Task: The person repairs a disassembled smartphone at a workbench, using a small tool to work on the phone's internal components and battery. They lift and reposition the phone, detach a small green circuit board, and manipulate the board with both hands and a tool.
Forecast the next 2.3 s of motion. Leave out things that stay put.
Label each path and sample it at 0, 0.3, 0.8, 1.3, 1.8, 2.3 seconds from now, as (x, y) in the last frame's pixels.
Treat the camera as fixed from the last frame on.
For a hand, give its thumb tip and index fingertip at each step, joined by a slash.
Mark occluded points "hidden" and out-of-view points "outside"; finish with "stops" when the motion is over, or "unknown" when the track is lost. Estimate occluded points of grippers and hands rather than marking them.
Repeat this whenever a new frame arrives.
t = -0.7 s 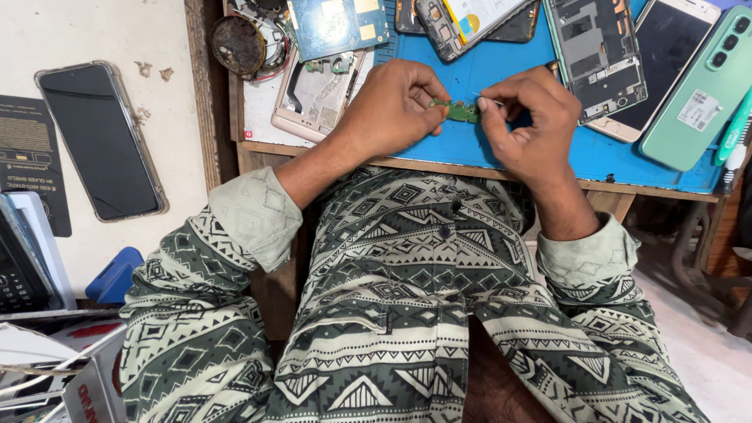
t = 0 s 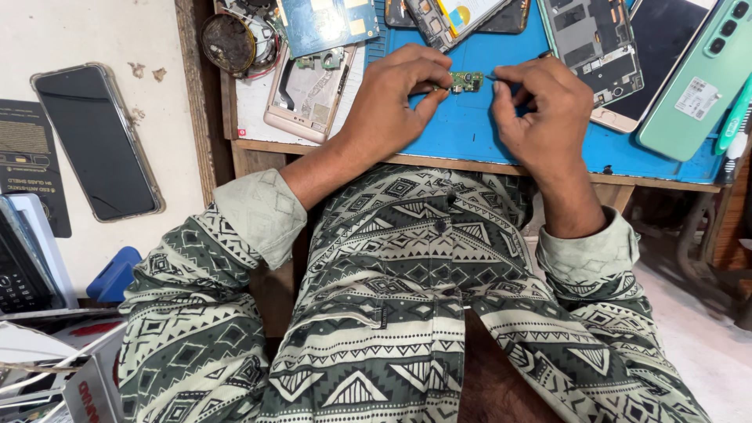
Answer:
left hand: (444, 93)/(450, 79) (446, 101)/(448, 84) (441, 95)/(446, 77) (433, 85)/(443, 69) (446, 86)/(457, 66) (449, 85)/(462, 66)
right hand: (499, 81)/(502, 76) (509, 86)/(506, 78) (499, 89)/(494, 70) (487, 86)/(490, 72) (487, 92)/(491, 82) (481, 89)/(484, 81)

